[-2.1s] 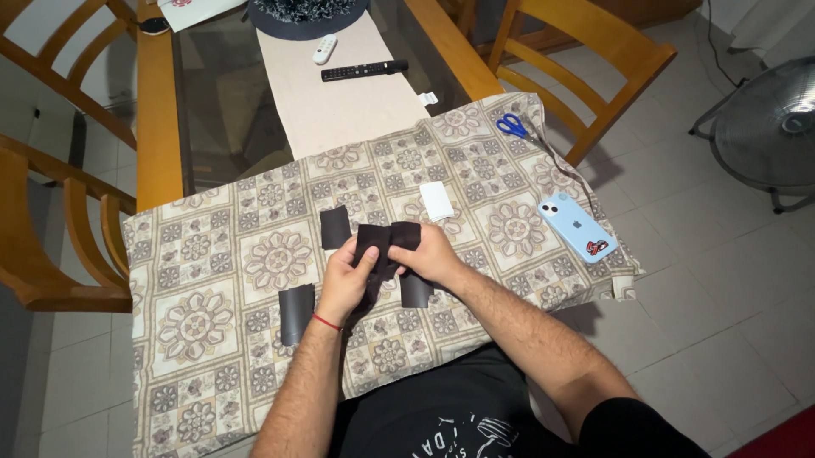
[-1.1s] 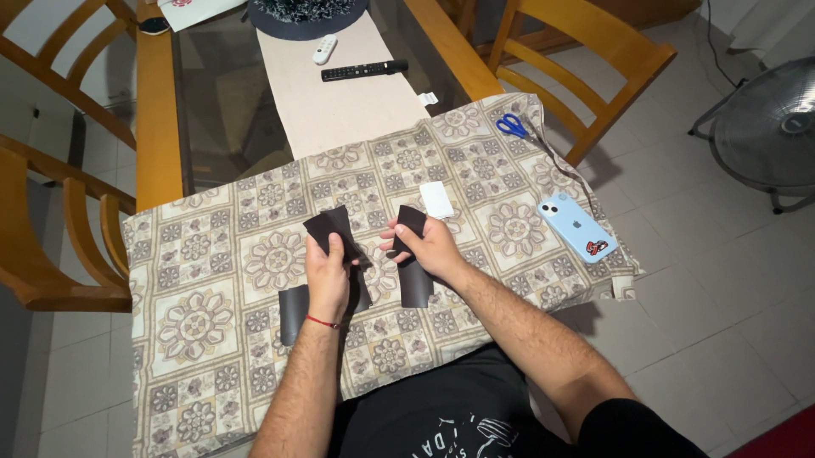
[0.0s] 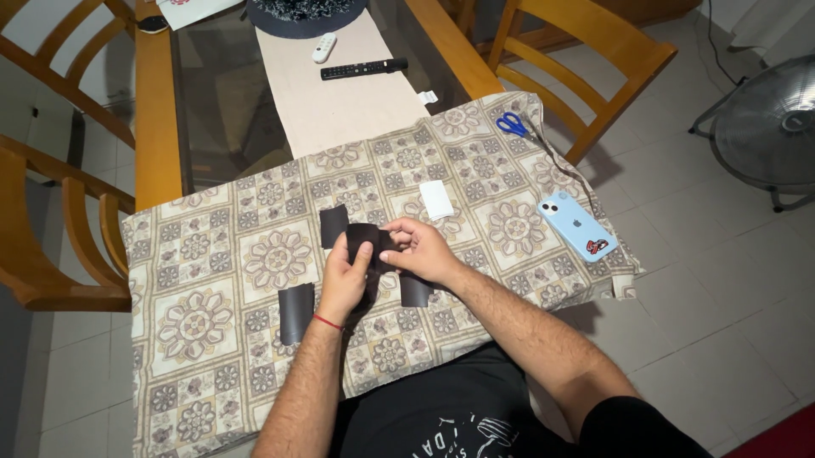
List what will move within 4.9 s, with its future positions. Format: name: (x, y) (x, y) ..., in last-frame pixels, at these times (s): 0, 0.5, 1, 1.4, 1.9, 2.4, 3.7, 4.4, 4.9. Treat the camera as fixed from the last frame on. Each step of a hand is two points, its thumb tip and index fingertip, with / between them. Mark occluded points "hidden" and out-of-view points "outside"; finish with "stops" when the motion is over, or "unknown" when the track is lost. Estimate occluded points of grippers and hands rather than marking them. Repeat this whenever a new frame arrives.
stack of black-and-white cards: (365, 242) (363, 244) (392, 258) (392, 259) (398, 233) (435, 195) stops
stack of black-and-white cards: (334, 224) (334, 224) (334, 224) (334, 224) (334, 224) (334, 224) (332, 228) (369, 243) (384, 230)
left hand: (367, 241)/(369, 233) (361, 245)/(364, 234) (384, 262)/(389, 259) (407, 280)/(379, 222) (412, 276)/(363, 217) (384, 252)/(361, 225) (344, 240)/(327, 227) (389, 262)/(366, 214) (392, 252)/(347, 217)
right hand: (381, 259)/(381, 232) (378, 262)/(382, 248) (393, 244)/(384, 221) (390, 252)/(384, 225) (406, 229)/(402, 206) (433, 194)/(440, 179) (381, 232)/(375, 224) (370, 256)/(367, 258) (370, 239)/(373, 233)

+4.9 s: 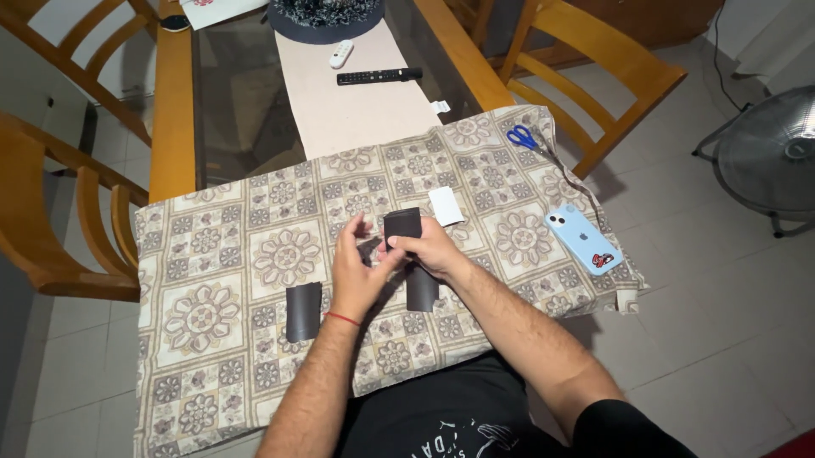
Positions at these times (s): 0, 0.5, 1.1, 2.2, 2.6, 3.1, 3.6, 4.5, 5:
stack of black-and-white cards: (402, 229) (395, 234) (412, 221) (392, 230) (389, 231) (414, 219) (405, 223) (384, 234) (414, 221)
left hand: (403, 253)/(362, 217) (378, 238)/(377, 242) (337, 229)/(342, 235) (378, 238)/(376, 239) (367, 228)/(368, 236) (317, 225)/(324, 229) (338, 227)/(340, 228) (368, 235)/(373, 233) (329, 228)/(335, 229)
right hand: (382, 240)/(385, 234) (378, 253)/(383, 241) (403, 224)/(392, 215) (378, 241)/(386, 235) (376, 244)/(383, 236) (405, 221)/(399, 217) (393, 227)/(396, 215) (377, 244)/(385, 233) (401, 218)/(394, 214)

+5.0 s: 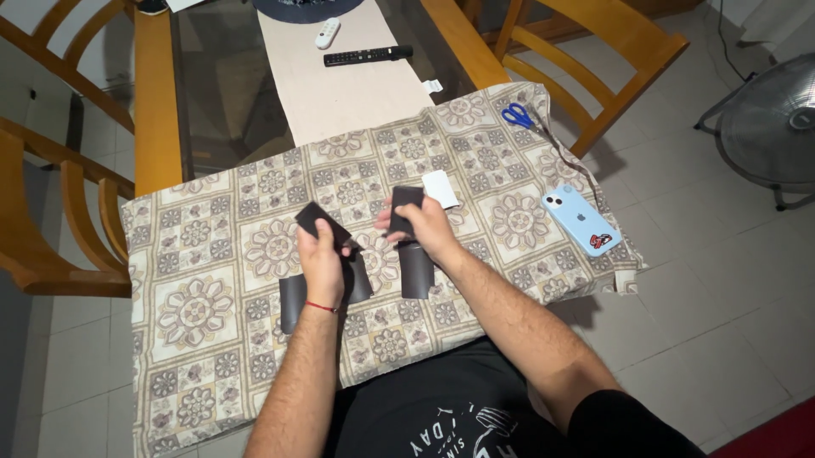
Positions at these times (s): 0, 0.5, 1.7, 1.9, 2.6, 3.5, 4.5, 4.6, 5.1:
stack of black-and-white cards: (406, 209) (407, 204) (362, 227) (339, 226) (327, 225) (375, 224) (334, 227) (334, 226) (351, 228)
left hand: (319, 219)/(325, 220) (315, 217)/(322, 217) (343, 221)/(346, 219) (327, 219)/(331, 218) (318, 214)/(324, 210) (364, 226)/(372, 221) (327, 222)/(302, 206) (328, 224)/(296, 209) (353, 222)/(354, 217)
right hand: (393, 207)/(385, 203) (391, 207)/(391, 199) (377, 218)/(381, 225) (395, 201)/(389, 207) (394, 204)/(393, 198) (375, 232)/(382, 222) (401, 207)/(390, 200) (397, 208)/(387, 200) (381, 216)/(382, 211)

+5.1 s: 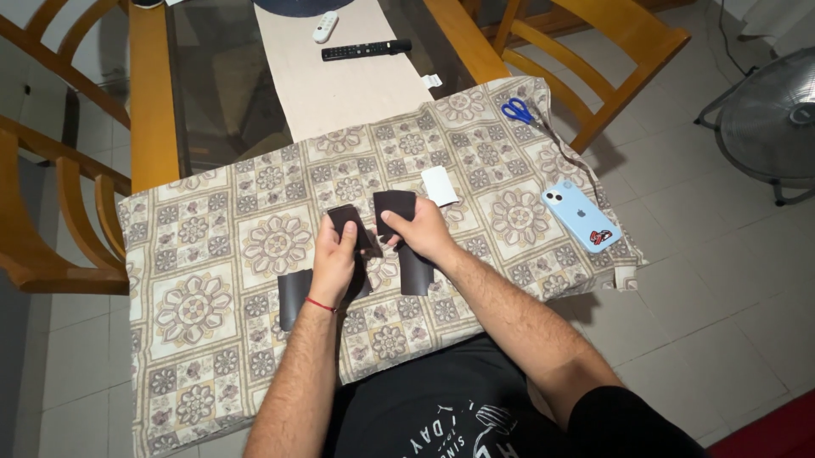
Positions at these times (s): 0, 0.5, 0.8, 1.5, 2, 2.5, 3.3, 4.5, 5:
stack of black-and-white cards: (350, 225) (370, 226) (359, 227) (325, 224) (353, 223) (364, 226) (326, 222) (359, 225) (323, 221)
left hand: (352, 219)/(353, 214) (362, 224)/(366, 219) (351, 219)/(358, 218) (316, 213)/(318, 207) (348, 217)/(351, 202) (358, 222)/(365, 217) (318, 214)/(321, 204) (349, 221)/(353, 217) (314, 216)/(316, 206)
right hand: (381, 214)/(382, 208) (375, 223)/(382, 214) (371, 226)/(378, 225) (397, 203)/(390, 196) (375, 217)/(379, 208) (372, 230)/(381, 219) (389, 208)/(383, 197) (369, 227)/(379, 223) (392, 205)/(383, 198)

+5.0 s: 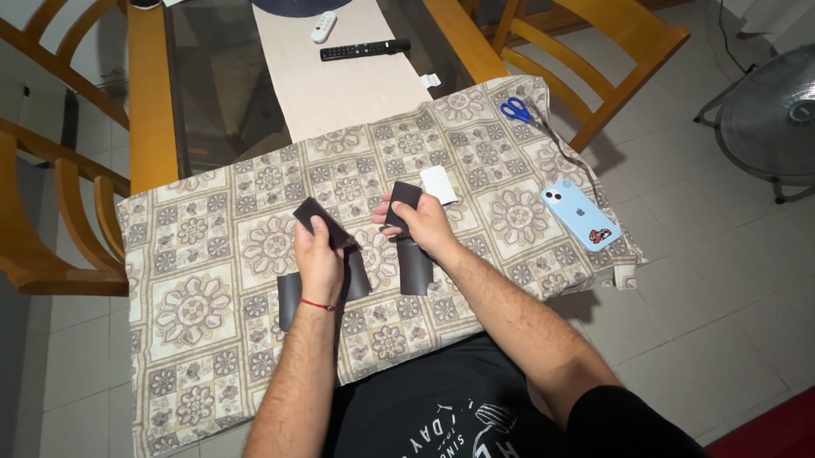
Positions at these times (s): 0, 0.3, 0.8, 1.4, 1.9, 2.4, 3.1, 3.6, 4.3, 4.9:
stack of black-and-white cards: (322, 221) (319, 222) (359, 225) (358, 226) (317, 223) (332, 224) (363, 227) (359, 228) (368, 235) (383, 244)
left hand: (313, 216)/(315, 206) (309, 214)/(312, 203) (356, 219)/(355, 198) (349, 223)/(354, 213) (305, 215)/(311, 208) (327, 213)/(329, 203) (364, 226)/(366, 211) (357, 225)/(354, 217) (365, 232)/(362, 233) (402, 270)/(375, 211)
right hand: (391, 205)/(382, 198) (389, 203)/(385, 195) (374, 220)/(379, 213) (369, 229)/(377, 224) (395, 199)/(386, 196) (389, 202)/(382, 196) (380, 221)/(374, 214) (370, 225)/(367, 214) (374, 214)/(360, 219) (380, 235)/(379, 202)

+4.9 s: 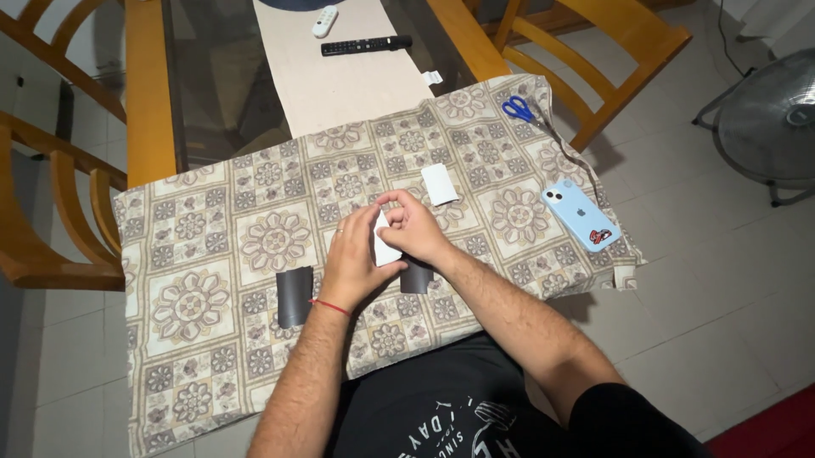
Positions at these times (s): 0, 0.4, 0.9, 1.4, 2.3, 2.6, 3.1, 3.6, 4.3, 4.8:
stack of black-and-white cards: (385, 242) (389, 247) (393, 241) (385, 218) (437, 181) stops
stack of black cards: (416, 275) (416, 275) (416, 275) (416, 275) (416, 275) (416, 275) (406, 256) (400, 252) (402, 249) (393, 224)
left hand: (404, 269)/(377, 208) (406, 263)/(388, 212) (401, 258)/(387, 211) (402, 252)/(354, 196) (420, 265)/(414, 226) (420, 276)/(417, 230) (411, 262)/(415, 230) (425, 271)/(399, 207) (404, 259)/(398, 207) (411, 253)/(356, 192)
right hand: (381, 233)/(380, 200) (375, 240)/(362, 216) (382, 237)/(365, 206) (391, 219)/(381, 202) (445, 183)/(454, 166) (447, 170)/(452, 157) (426, 179)/(421, 175) (385, 244)/(371, 237) (380, 244)/(370, 237) (377, 229)/(373, 224)

